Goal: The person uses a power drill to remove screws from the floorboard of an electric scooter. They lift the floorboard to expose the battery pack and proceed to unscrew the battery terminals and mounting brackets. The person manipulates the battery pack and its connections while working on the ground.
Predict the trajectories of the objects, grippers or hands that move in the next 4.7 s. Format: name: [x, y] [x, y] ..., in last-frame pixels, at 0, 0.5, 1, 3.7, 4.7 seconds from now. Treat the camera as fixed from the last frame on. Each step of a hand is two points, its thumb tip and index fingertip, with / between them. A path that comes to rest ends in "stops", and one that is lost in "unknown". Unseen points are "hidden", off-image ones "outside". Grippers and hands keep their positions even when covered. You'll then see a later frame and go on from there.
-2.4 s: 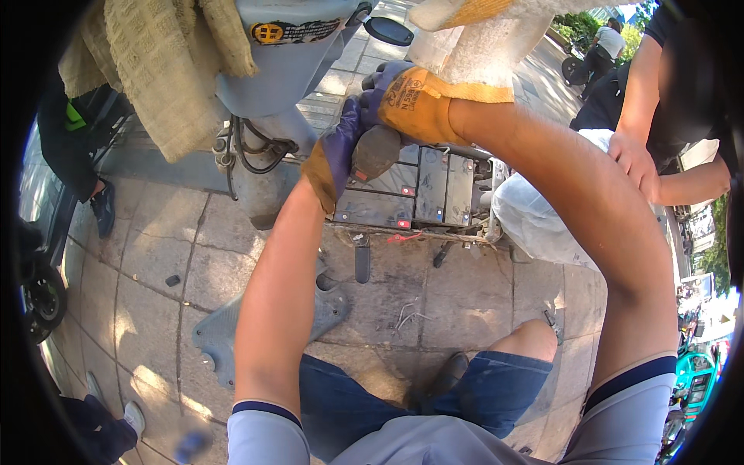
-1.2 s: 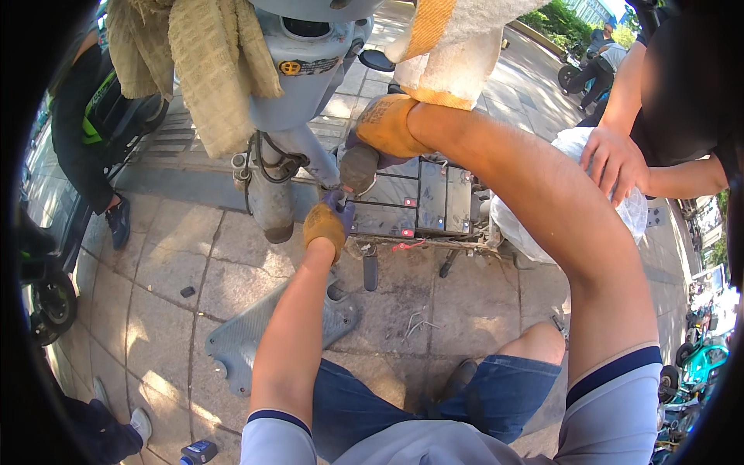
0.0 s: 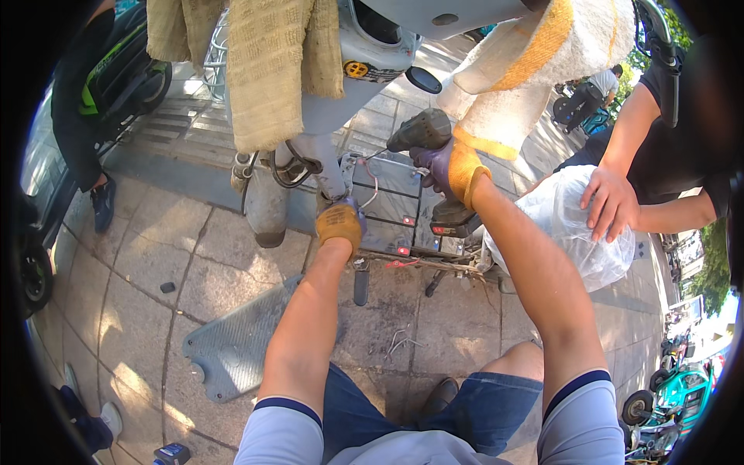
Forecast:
dark cordless power drill: [432, 157] [415, 158] [414, 143] [507, 273] [504, 202]
left hand: [358, 210]/[350, 211] [356, 211]/[350, 211] [360, 209]/[352, 211] [375, 261]/[375, 255] [367, 273]/[369, 266]
right hand: [410, 151]/[421, 162] [386, 138]/[392, 144] [390, 131]/[391, 124] [501, 277]/[502, 264] [492, 200]/[491, 202]

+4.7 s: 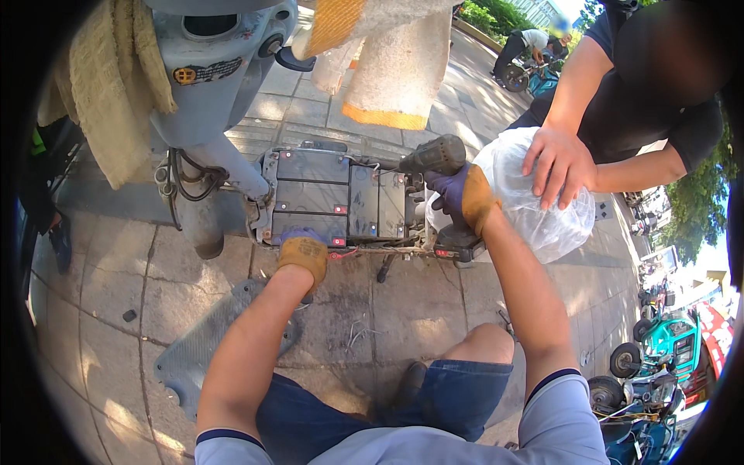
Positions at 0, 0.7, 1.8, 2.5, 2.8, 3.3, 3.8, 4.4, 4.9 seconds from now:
dark cordless power drill: [442, 177] [435, 166] [446, 167] [425, 150] [436, 152] [422, 137] [419, 139] [416, 132] [429, 142]
left hand: [308, 270]/[310, 262] [305, 267]/[309, 258] [341, 210]/[331, 206] [436, 117]/[418, 118] [442, 123]/[423, 122] [405, 129]/[432, 108] [404, 107]/[409, 97] [407, 103]/[403, 105] [378, 118]/[378, 125]
right hand: [428, 176]/[428, 178] [419, 165]/[427, 160] [433, 169]/[441, 168] [425, 167]/[437, 166] [435, 177]/[446, 174] [431, 167]/[433, 167] [431, 167]/[436, 159] [440, 152]/[444, 137] [410, 162]/[420, 164]

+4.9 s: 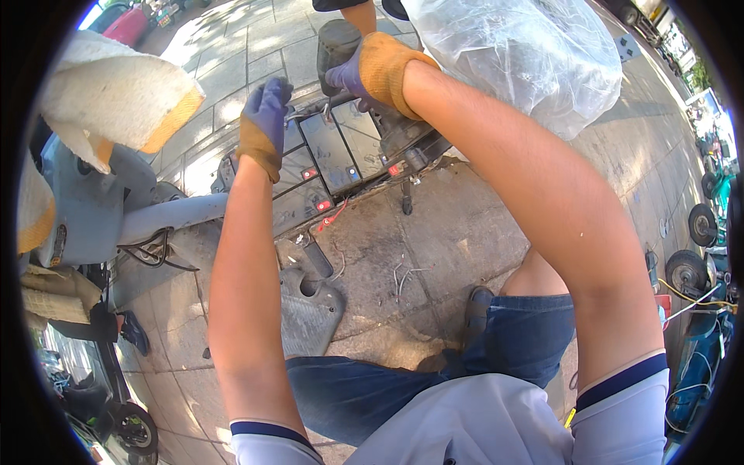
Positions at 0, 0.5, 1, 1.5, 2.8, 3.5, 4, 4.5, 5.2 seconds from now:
dark cordless power drill: [343, 58] [297, 62] [327, 80] [304, 58] [279, 141] [254, 94] [271, 98] [299, 89] [353, 91]
left hand: [269, 77]/[284, 78] [275, 47]/[277, 25] [280, 30]/[319, 24] [296, 197]/[268, 174] [303, 193]/[279, 170] [301, 201]/[282, 178] [302, 203]/[280, 180] [299, 201]/[277, 179] [303, 200]/[274, 180]
right hand: [333, 92]/[352, 85] [329, 69]/[337, 61] [352, 57]/[350, 46] [311, 76]/[330, 61] [239, 88]/[264, 88] [284, 106]/[253, 101] [268, 93]/[280, 88] [310, 95]/[321, 88] [349, 98]/[360, 96]

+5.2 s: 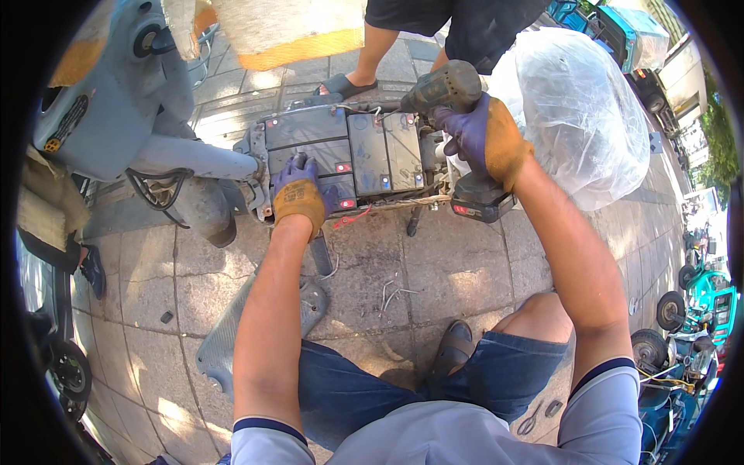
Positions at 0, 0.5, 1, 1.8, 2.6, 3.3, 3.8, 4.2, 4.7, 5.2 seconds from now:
dark cordless power drill: [456, 110] [436, 256] [424, 284] [414, 277] [414, 277] [414, 277] [414, 277] [414, 277] [414, 277] [419, 274]
dark grey lead-acid battery: [370, 155] [370, 155] [370, 155] [370, 155] [366, 146] [361, 174] [337, 337] [350, 343] [340, 330] [340, 318]
short white jumper wire: [357, 108] [357, 108] [357, 108] [345, 114] [352, 94] [345, 106] [329, 345] [339, 327] [340, 309] [340, 309]
left hand: [331, 189]/[308, 159] [325, 189]/[307, 159] [357, 203]/[335, 201] [358, 207]/[342, 203] [349, 207]/[342, 202] [299, 238]/[296, 228] [312, 370]/[312, 358] [337, 384]/[339, 380] [345, 362]/[324, 354] [347, 344]/[309, 325]
right hand: [436, 112]/[440, 114] [427, 265]/[427, 260] [407, 263]/[414, 262] [360, 105]/[359, 111] [372, 80]/[367, 92] [384, 79]/[374, 102] [344, 308]/[342, 320] [347, 303]/[347, 311] [420, 259]/[429, 251] [427, 282]/[431, 270]

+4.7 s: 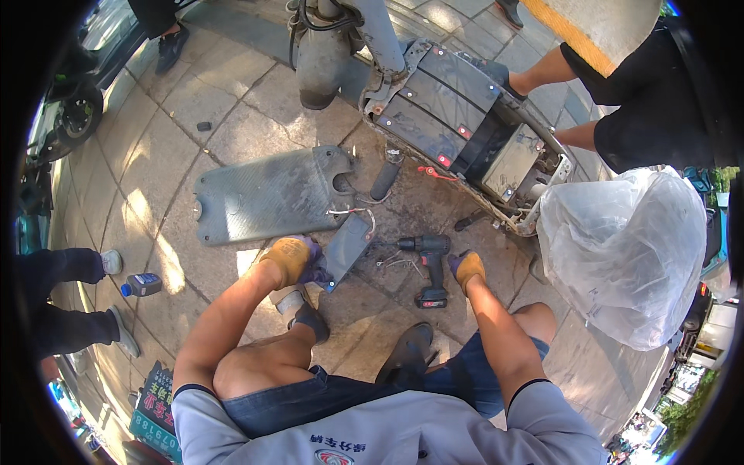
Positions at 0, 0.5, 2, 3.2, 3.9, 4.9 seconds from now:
dark cordless power drill: [430, 262] [439, 264] [398, 292] [351, 266] [350, 278] [403, 292]
dark grey lead-acid battery: [345, 250] [355, 240] [346, 257] [347, 255] [350, 253] [318, 262]
left hand: [326, 277]/[315, 257] [339, 265]/[324, 225] [340, 286]/[332, 243] [347, 294]/[339, 245] [343, 287]/[349, 244] [371, 279]/[381, 265]
right hand: [448, 254]/[458, 255] [435, 276]/[445, 271] [440, 312]/[440, 293] [418, 307]/[415, 292] [451, 275]/[421, 239] [457, 320]/[446, 263]

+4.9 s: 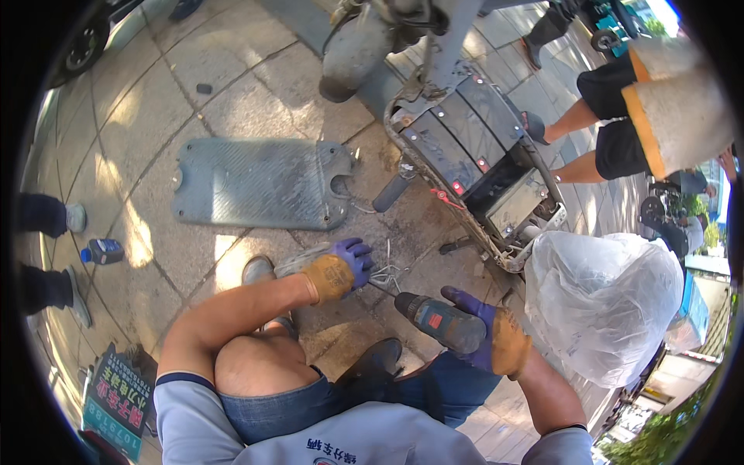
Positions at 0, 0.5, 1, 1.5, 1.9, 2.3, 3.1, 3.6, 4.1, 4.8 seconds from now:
dark cordless power drill: [445, 324] [497, 316] [504, 315] [537, 355] [525, 397] [496, 419] [473, 444] [489, 434] [418, 380] [315, 326]
dark grey lead-acid battery: [307, 264] [352, 264] [334, 261] [390, 289] [444, 321] [460, 338] [470, 342] stops
left hand: [355, 288]/[367, 276] [333, 274]/[355, 221] [330, 255]/[333, 199] [362, 286]/[393, 250] [442, 321]/[457, 293] [464, 340]/[470, 312] [500, 200]/[488, 157] [491, 181]/[496, 163] [478, 175]/[485, 158] [504, 185]/[516, 169]
right hand: [456, 346]/[453, 290] [491, 326]/[499, 308] [495, 325]/[502, 310] [526, 363]/[535, 350] [515, 405]/[538, 392] [483, 428]/[509, 412] [456, 457]/[488, 444] [477, 444]/[501, 431] [411, 391]/[414, 384] [313, 330]/[308, 330]

